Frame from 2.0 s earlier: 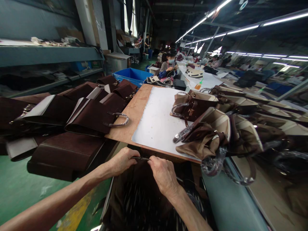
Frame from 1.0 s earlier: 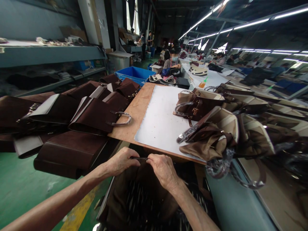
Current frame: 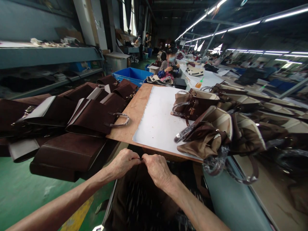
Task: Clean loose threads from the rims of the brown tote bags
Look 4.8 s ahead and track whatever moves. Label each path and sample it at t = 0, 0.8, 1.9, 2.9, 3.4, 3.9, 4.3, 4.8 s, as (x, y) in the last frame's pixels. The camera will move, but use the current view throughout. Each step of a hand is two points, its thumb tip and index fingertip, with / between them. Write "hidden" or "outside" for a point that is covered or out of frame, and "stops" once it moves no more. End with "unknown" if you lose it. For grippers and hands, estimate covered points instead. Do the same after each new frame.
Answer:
brown tote bag with tan lining: (140, 194) (145, 198) (135, 193) (143, 192) (141, 189) stops
left hand: (140, 160)/(136, 168) (141, 160)/(136, 167) (131, 161)/(132, 160) (146, 163)/(145, 168) (130, 169)/(136, 164) (132, 168)/(136, 158) (124, 161)/(128, 161) (133, 160)/(134, 163)
right hand: (144, 161)/(145, 165) (176, 181)/(179, 191) (137, 161)/(133, 162) (151, 168)/(155, 173) (151, 163)/(154, 169) stops

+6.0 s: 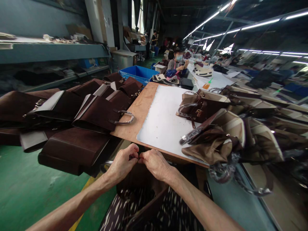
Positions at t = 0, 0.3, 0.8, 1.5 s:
left hand: (134, 161)/(138, 155) (128, 163)/(131, 155) (127, 163)/(129, 164) (129, 168)/(129, 170)
right hand: (138, 159)/(141, 164) (139, 160)/(141, 165) (138, 162)/(142, 168) (134, 167)/(138, 176)

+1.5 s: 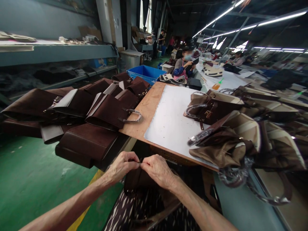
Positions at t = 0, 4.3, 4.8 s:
brown tote bag with tan lining: (149, 191) (115, 78) (115, 78)
brown tote bag with tan lining: (228, 140) (212, 169) (194, 171)
left hand: (138, 165)/(138, 167) (192, 174)/(184, 161) unknown

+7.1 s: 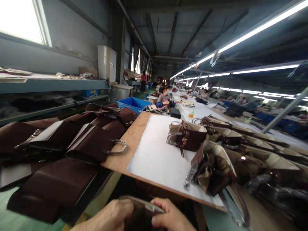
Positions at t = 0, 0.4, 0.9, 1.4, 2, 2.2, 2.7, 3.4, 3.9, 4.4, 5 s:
brown tote bag with tan lining: (139, 217) outside outside outside outside outside outside outside outside outside (124, 226)
left hand: (123, 221)/(128, 228) (124, 206)/(128, 210) (137, 225)/(146, 217) (132, 223)/(144, 225) (132, 212)/(126, 219) (126, 207)/(126, 216) (123, 199)/(125, 199) (128, 195)/(127, 194) (130, 197)/(133, 197) (125, 199)/(127, 201) (126, 195)/(127, 197)
right hand: (152, 223)/(148, 215) (147, 221)/(143, 213) (146, 220)/(144, 212) (144, 224)/(142, 214) (141, 218)/(139, 222) (144, 217)/(143, 221) (151, 219)/(149, 227) (151, 215)/(153, 227) (157, 207)/(155, 206) (148, 210)/(148, 206) (147, 200)/(147, 201)

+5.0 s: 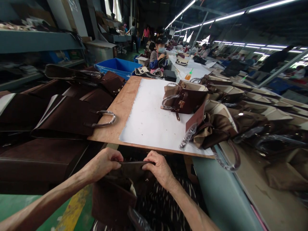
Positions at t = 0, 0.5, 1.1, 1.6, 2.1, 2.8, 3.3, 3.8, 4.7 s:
brown tote bag with tan lining: (121, 192) (122, 196) (119, 201) (118, 204) (119, 203) (120, 201) (118, 209) (123, 211) (116, 230)
left hand: (119, 166)/(121, 167) (118, 168)/(120, 169) (121, 169)/(122, 171) (120, 172)/(119, 178) (118, 171)/(116, 178) (117, 170)/(115, 177) (116, 176)/(116, 181) (114, 163)/(116, 152) (95, 206)/(116, 178)
right hand: (144, 166)/(144, 167) (142, 164)/(142, 167) (137, 166)/(137, 170) (135, 169)/(137, 174) (131, 170)/(133, 172) (148, 165)/(147, 168) (133, 173)/(139, 175) unknown

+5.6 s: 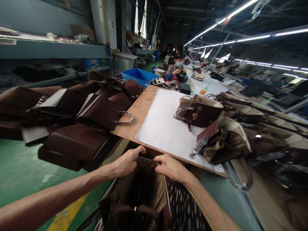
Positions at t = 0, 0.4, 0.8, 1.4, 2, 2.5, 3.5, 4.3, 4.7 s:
left hand: (133, 164)/(144, 157) (138, 166)/(144, 162) (143, 162)/(145, 163) (142, 163)/(145, 161) (143, 163)/(145, 160) (139, 159)/(140, 162) (132, 190)/(130, 164) (117, 176)/(123, 172) (121, 171)/(124, 171)
right hand: (159, 172)/(155, 173) (153, 168)/(149, 166) (150, 164)/(149, 165) (150, 162)/(149, 165) (146, 160)/(146, 165) (145, 158)/(144, 164) (141, 162)/(136, 165) (153, 177)/(151, 180) (154, 176)/(152, 179)

